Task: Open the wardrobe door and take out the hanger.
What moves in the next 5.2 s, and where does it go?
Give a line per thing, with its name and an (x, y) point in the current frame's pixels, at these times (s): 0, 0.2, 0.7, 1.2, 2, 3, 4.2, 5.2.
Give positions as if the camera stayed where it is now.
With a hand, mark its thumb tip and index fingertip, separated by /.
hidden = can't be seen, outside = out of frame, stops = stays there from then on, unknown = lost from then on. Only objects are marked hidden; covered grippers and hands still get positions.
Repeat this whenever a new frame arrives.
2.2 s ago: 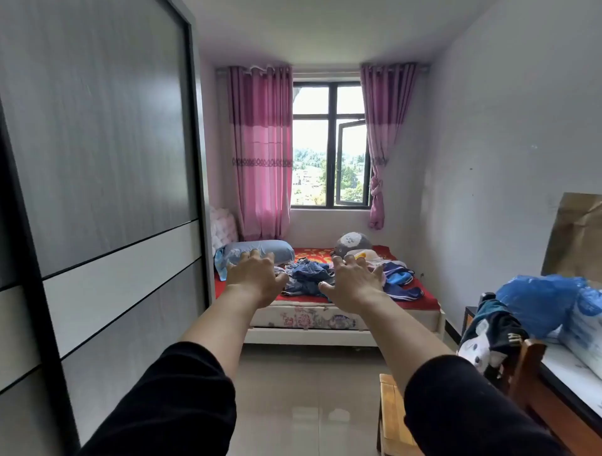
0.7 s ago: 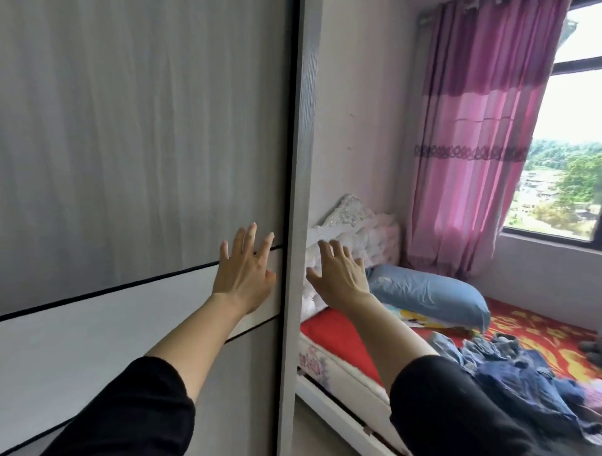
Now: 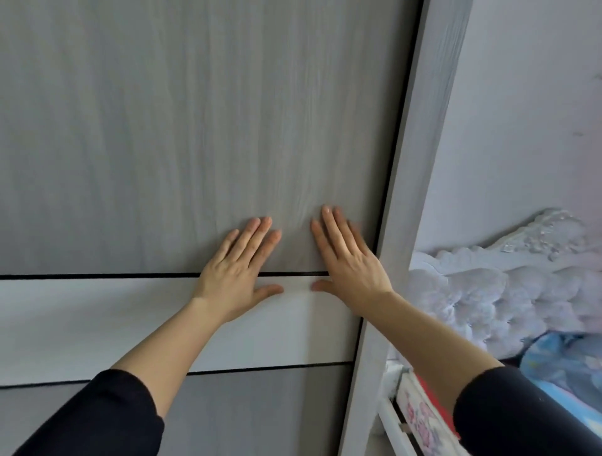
grey sliding wardrobe door: (169, 235) (166, 240) (108, 231) outside outside outside hidden hidden
green clothes hanger: hidden hidden hidden (309, 183) hidden hidden (291, 170) (246, 178)
left hand: (280, 283)/(269, 227) (275, 282)/(266, 225) (218, 280)/(204, 223) (98, 292)/(66, 225) outside outside (221, 135)/(225, 94) (227, 147)/(222, 111)
right hand: (316, 291)/(323, 221) (312, 286)/(316, 219) (256, 282)/(253, 217) (161, 246)/(145, 196) outside (8, 224)/(7, 187) (314, 158)/(315, 155) (279, 169)/(272, 169)

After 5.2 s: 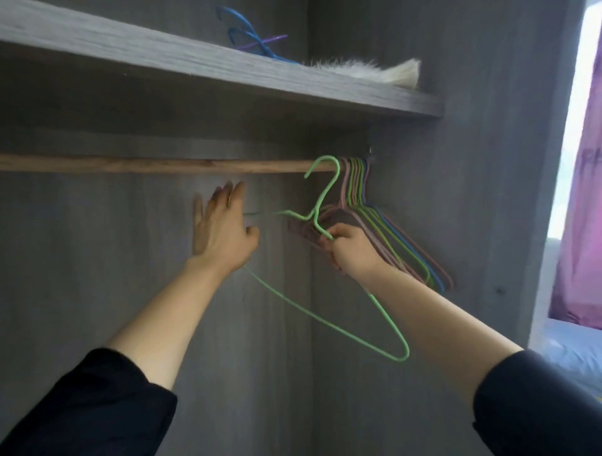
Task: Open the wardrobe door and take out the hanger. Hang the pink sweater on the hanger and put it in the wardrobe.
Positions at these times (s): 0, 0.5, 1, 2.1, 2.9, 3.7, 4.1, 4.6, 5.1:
green clothes hanger: (325, 273) outside hidden hidden hidden hidden hidden hidden hidden
left hand: (252, 227)/(239, 181) outside outside unknown
right hand: (327, 245)/(324, 247) outside unknown

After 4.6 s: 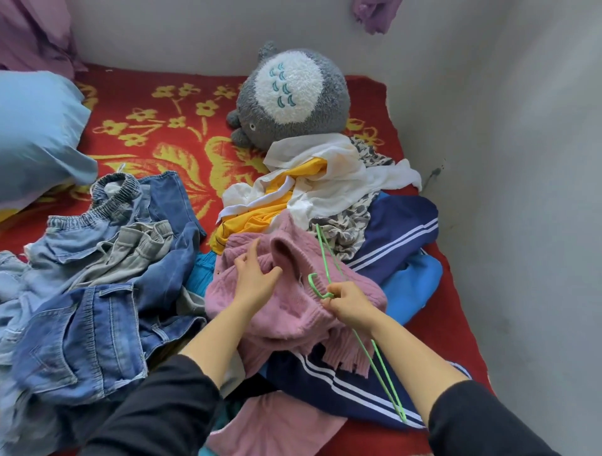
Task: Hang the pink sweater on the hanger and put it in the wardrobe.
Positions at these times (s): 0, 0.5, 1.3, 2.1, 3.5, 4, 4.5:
green clothes hanger: (346, 310) (442, 269) (455, 216) (428, 226) (366, 253) (298, 248) (290, 258)
pink knitted sweater: (292, 296) (335, 309) (313, 310) (309, 309) (331, 338) (305, 340) (318, 342)
left hand: (276, 271)/(257, 240) (315, 207)/(314, 222) (304, 137)/(301, 165) (303, 142)/(300, 145) (312, 237)/(308, 242) (249, 247)/(253, 247) (313, 266)/(285, 265)
right hand: (328, 304)/(333, 304) (427, 267)/(437, 276) (477, 141)/(466, 159) (445, 182)/(438, 204) (403, 256)/(388, 254) (378, 274)/(378, 280) (396, 236)/(389, 249)

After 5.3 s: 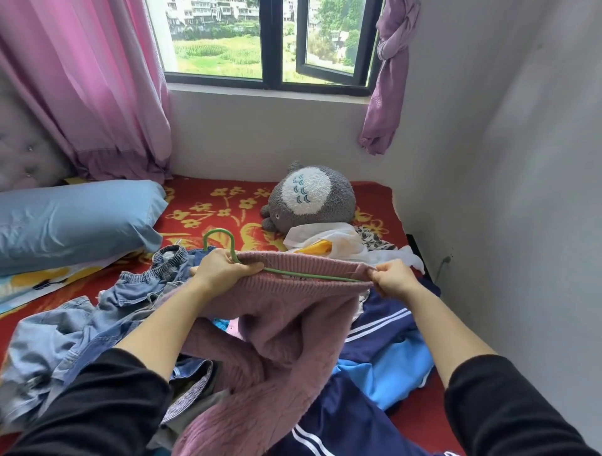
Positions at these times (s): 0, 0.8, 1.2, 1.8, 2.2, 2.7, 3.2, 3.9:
green clothes hanger: (268, 273) (240, 81) (235, 26) hidden hidden hidden hidden hidden
pink knitted sweater: (282, 343) (281, 223) (256, 222) outside hidden hidden hidden hidden
left hand: (264, 265)/(244, 275) (271, 72)/(254, 89) (179, 77)/(142, 111) outside unknown
right hand: (364, 271)/(375, 284) (323, 87)/(316, 115) (349, 23)/(337, 71) outside unknown

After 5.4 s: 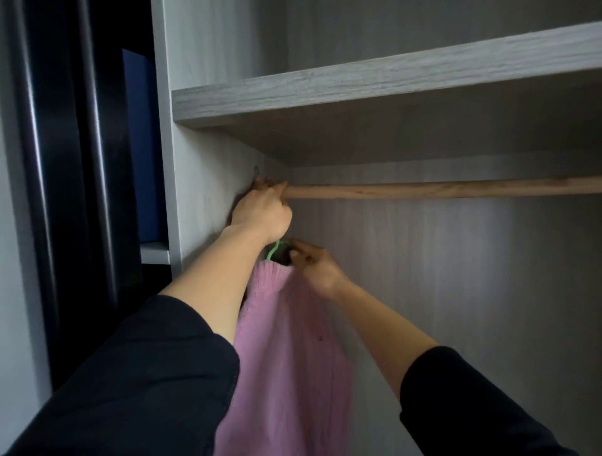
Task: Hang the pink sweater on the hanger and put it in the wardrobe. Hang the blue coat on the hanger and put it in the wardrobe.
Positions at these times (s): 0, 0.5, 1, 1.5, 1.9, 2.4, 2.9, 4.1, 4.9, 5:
pink knitted sweater: (287, 367) (254, 336) (254, 336) (254, 336) (254, 336) (254, 336) hidden hidden hidden hidden
left hand: (279, 197)/(282, 173) (440, 235)/(445, 184) outside/(599, 168) outside/(599, 171) outside/(601, 168) outside outside unknown
right hand: (293, 252)/(287, 243) (497, 300)/(500, 285) outside outside outside outside unknown

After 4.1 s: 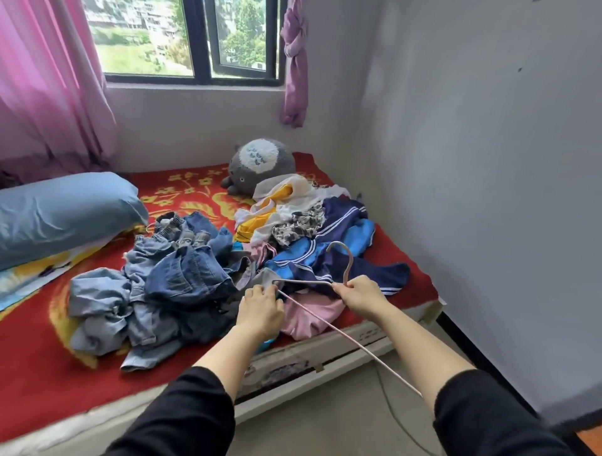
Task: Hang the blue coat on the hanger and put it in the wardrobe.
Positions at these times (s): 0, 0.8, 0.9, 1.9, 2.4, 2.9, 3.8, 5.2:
pink clothes hanger: (346, 312) (357, 237) (356, 235) (345, 243) (370, 175) (403, 115) (358, 151) (328, 165)
blue coat with white stripes: (334, 256) (334, 256) (329, 253) (339, 247) (361, 221) (377, 186) (315, 195) (310, 212)
left hand: (278, 297)/(274, 289) (309, 240)/(303, 242) (307, 243)/(303, 245) (328, 241)/(334, 241) (343, 190)/(339, 179) (352, 138)/(356, 140) (305, 110)/(302, 117) (293, 154)/(290, 149)
right hand: (333, 285)/(352, 302) (355, 220)/(354, 228) (354, 223)/(353, 228) (329, 235)/(329, 231) (371, 174)/(372, 177) (408, 122)/(408, 121) (355, 130)/(361, 137) (327, 152)/(328, 152)

